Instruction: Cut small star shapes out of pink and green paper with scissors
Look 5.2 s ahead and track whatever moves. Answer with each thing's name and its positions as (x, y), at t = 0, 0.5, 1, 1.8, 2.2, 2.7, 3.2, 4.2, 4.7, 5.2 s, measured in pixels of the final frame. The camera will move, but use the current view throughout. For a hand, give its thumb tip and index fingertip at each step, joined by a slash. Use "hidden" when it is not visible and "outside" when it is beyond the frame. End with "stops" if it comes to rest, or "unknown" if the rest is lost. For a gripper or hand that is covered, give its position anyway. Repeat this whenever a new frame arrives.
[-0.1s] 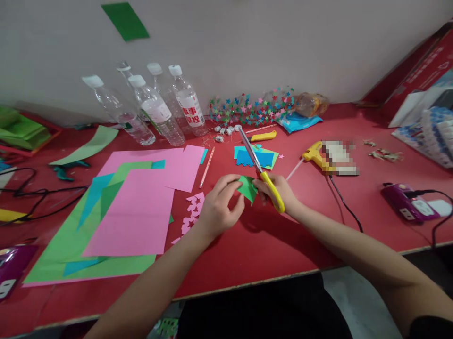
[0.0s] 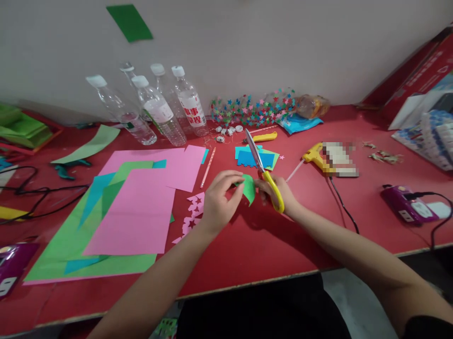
yellow-handled scissors: (263, 172) (269, 176) (313, 154) (327, 149) (320, 151) (314, 152) (279, 170) (268, 185) (269, 182) (263, 187)
small dark green paper piece: (248, 188) (247, 187) (279, 165) (297, 151) (290, 156) (285, 159) (260, 189) (240, 197) (241, 192) (238, 196)
blue paper with jagged edge: (253, 160) (253, 160) (253, 160) (259, 165) (249, 170) (240, 173) (231, 173) stops
small light green paper piece: (274, 157) (274, 157) (274, 157) (266, 160) (262, 163) (253, 163) (248, 163) stops
small turquoise paper piece: (239, 151) (239, 151) (239, 151) (232, 160) (218, 173) stops
left hand: (240, 187)/(245, 183) (237, 187)/(231, 183) (245, 187)/(244, 188) (260, 169)/(258, 159) (253, 172)/(250, 159) (241, 179)/(236, 162) (253, 190)/(252, 185) (252, 201)/(251, 206) (256, 197)/(254, 203) (252, 201)/(248, 209)
right hand: (253, 181)/(263, 192) (256, 188)/(266, 195) (289, 164)/(297, 173) (309, 151)/(316, 157) (300, 156)/(307, 161) (296, 158)/(303, 165) (267, 183)/(275, 190) (256, 198)/(259, 198) (258, 197)/(261, 197) (256, 202)/(260, 203)

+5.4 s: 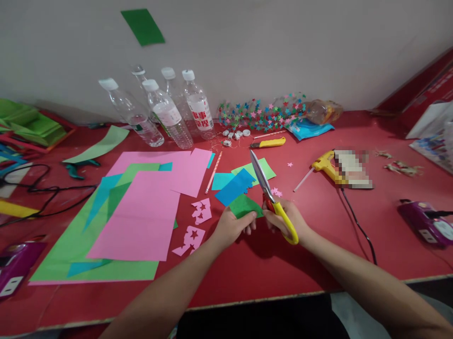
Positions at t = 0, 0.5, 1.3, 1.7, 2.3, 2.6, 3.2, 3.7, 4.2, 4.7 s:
yellow-handled scissors: (271, 198) (274, 198) (268, 212) (266, 213) (265, 212) stops
small dark green paper piece: (245, 206) (234, 198) (207, 186) (213, 188) (215, 181) (213, 183) (209, 184) (210, 180) stops
left hand: (260, 212)/(254, 221) (248, 202)/(245, 211) (226, 188)/(227, 199) (231, 190)/(233, 199) (228, 190)/(227, 193) (228, 188)/(229, 194) (226, 189)/(225, 197) stops
right hand: (263, 214)/(268, 215) (261, 210)/(274, 213) (259, 229)/(276, 225) (259, 225)/(273, 227) (256, 220)/(271, 228) (254, 223)/(270, 230) (255, 224)/(270, 232) (256, 224)/(272, 231) stops

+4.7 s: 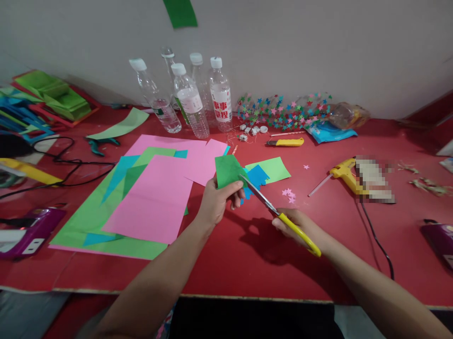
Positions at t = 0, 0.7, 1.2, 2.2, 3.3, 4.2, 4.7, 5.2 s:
small dark green paper piece: (229, 170) (230, 176) (229, 175) (230, 179) (233, 164) (239, 162) (242, 165) (243, 165)
left hand: (242, 181)/(239, 189) (244, 181)/(243, 192) (242, 181)/(240, 195) (245, 182)/(246, 195) (238, 175)/(235, 175) (238, 177)/(236, 186) stops

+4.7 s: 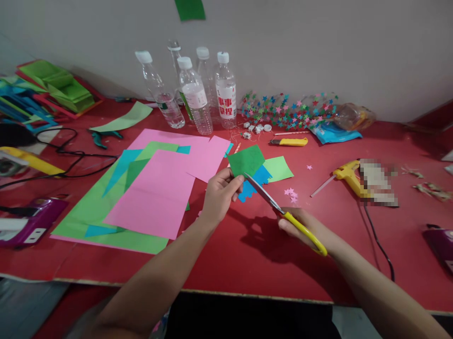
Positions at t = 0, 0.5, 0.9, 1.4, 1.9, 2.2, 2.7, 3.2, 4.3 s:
small dark green paper piece: (246, 162) (248, 162) (249, 162) (250, 162) (250, 163) (248, 162) (238, 167) stops
left hand: (243, 176)/(241, 184) (245, 176)/(243, 184) (242, 175)/(237, 185) (241, 175)/(236, 186) (241, 175)/(235, 186) (241, 177)/(238, 186) (246, 182)/(243, 198) (247, 182)/(243, 197) (245, 181)/(242, 193)

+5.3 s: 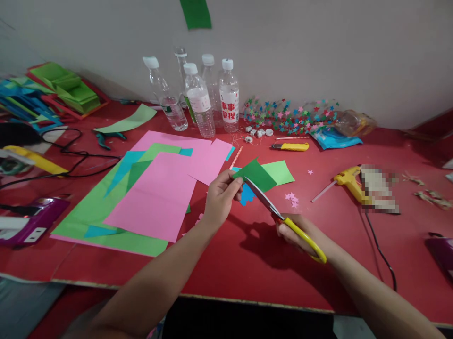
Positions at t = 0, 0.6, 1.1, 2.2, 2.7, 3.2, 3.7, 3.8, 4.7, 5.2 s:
left hand: (241, 178)/(240, 184) (243, 180)/(242, 186) (244, 180)/(242, 186) (245, 180)/(241, 187) (241, 179)/(240, 188) (243, 184)/(243, 195) (245, 184)/(244, 195) (245, 184)/(244, 195) (245, 183)/(245, 194) (243, 177)/(242, 186)

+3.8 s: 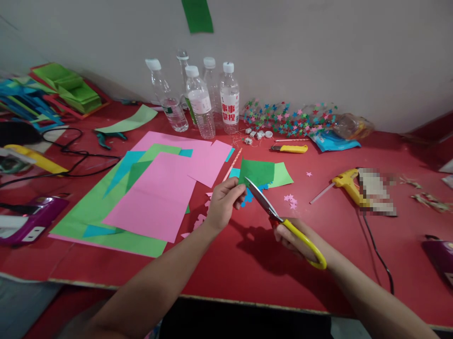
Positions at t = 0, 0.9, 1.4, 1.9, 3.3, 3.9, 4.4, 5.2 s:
small dark green paper piece: (258, 172) (257, 172) (256, 180) (252, 183) (252, 184) (251, 184) (256, 187) (256, 189)
left hand: (244, 185)/(243, 197) (244, 184)/(244, 195) (242, 179)/(241, 187) stops

